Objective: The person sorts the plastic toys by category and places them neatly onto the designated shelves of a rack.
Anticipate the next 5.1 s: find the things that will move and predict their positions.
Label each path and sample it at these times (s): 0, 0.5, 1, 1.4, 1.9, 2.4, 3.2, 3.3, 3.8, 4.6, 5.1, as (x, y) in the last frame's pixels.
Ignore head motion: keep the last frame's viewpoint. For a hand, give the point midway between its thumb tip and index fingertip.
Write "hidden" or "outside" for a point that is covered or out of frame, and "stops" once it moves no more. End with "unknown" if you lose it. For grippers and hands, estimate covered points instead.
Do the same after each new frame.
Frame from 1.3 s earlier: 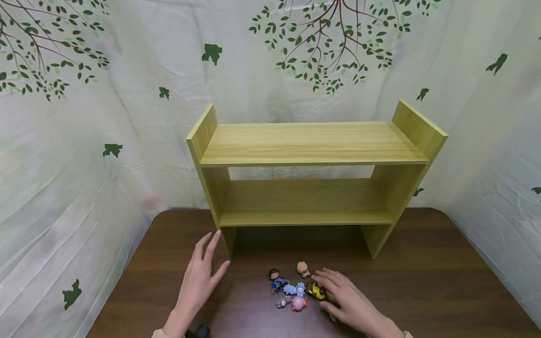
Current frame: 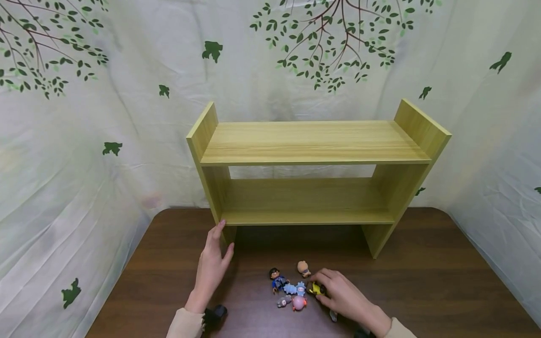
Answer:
yellow minion figure: (316, 289) (316, 286) (314, 279) (311, 275) (305, 271) (299, 261) (291, 250) (289, 248) (283, 239) (270, 228) (257, 219)
right hand: (304, 288) (304, 286) (302, 278) (298, 273) (294, 271) (289, 260) (282, 248) (280, 246) (276, 236) (262, 222) (250, 212)

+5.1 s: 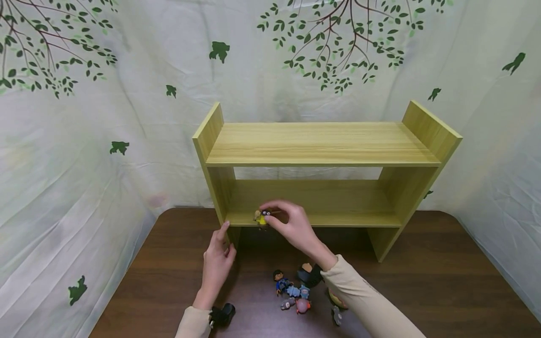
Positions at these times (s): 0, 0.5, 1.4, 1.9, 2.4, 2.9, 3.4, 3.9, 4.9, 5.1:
yellow minion figure: (262, 220) (252, 212) (243, 203) stops
right hand: (255, 213) (242, 207) (233, 200) (232, 200) (234, 200) (244, 197) (259, 201) (270, 213) (275, 249) (275, 256)

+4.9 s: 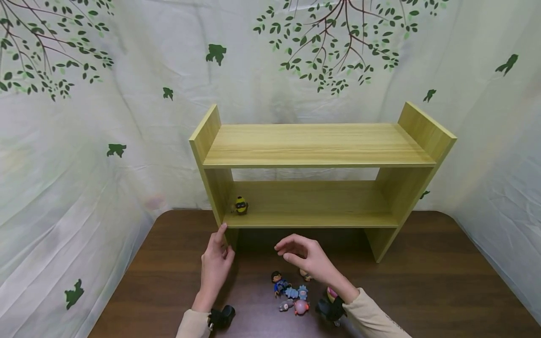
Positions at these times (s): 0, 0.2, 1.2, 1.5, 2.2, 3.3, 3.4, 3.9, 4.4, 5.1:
dark-haired figure in blue outfit: (280, 284) (280, 284) (279, 284) (280, 284) (281, 283) (282, 267) (282, 266) (280, 255) (276, 244) (274, 227)
right hand: (273, 250) (273, 258) (269, 279) (269, 281) (269, 278) (271, 263) (271, 262) (269, 252) (266, 241) (264, 225)

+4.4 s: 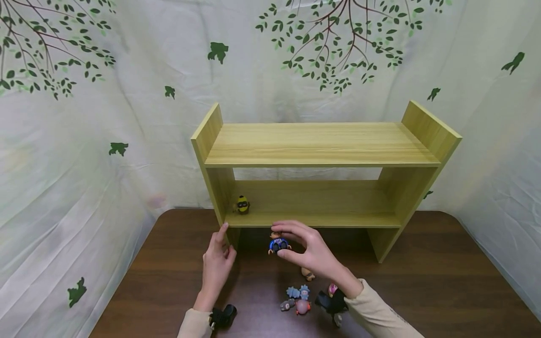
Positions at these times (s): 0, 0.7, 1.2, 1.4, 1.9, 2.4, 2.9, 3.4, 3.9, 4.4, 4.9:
dark-haired figure in blue outfit: (278, 243) (276, 227) (272, 217) (271, 214) (269, 209) stops
right hand: (268, 241) (266, 224) (262, 213) (260, 209) (258, 205) (257, 204) (258, 203) (264, 203) (277, 209) (285, 220) (290, 237)

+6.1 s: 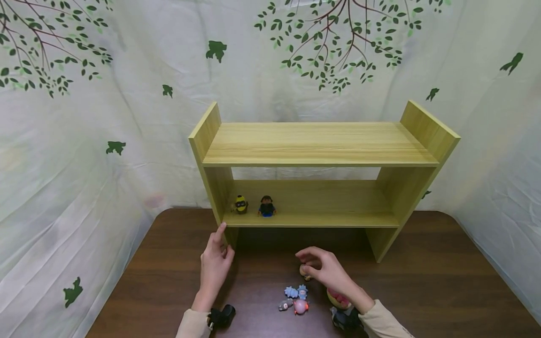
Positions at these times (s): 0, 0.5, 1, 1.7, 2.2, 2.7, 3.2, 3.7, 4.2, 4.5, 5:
small peach animal figure: (305, 271) (305, 271) (305, 270) (305, 270) (302, 271) (300, 269) (300, 266) (299, 259) (298, 250) (299, 246) (299, 240)
right hand: (292, 261) (292, 266) (292, 270) (293, 271) (290, 271) (288, 269) (286, 264) (288, 256) (288, 247) (288, 243) (291, 236)

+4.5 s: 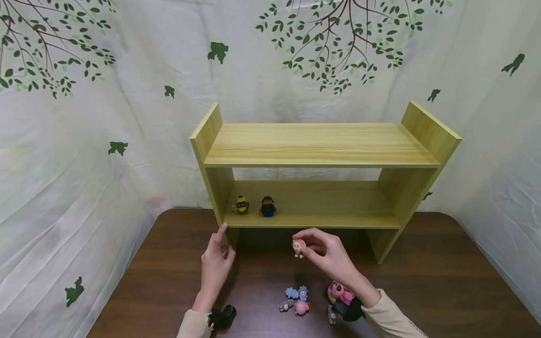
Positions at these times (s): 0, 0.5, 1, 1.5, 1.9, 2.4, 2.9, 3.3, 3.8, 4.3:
small peach animal figure: (299, 247) (300, 241) (300, 230) (300, 219) (299, 215) (298, 209) stops
right hand: (289, 243) (292, 237) (293, 228) (293, 216) (293, 211) (291, 207) (290, 207) (291, 209) (295, 208) (307, 209)

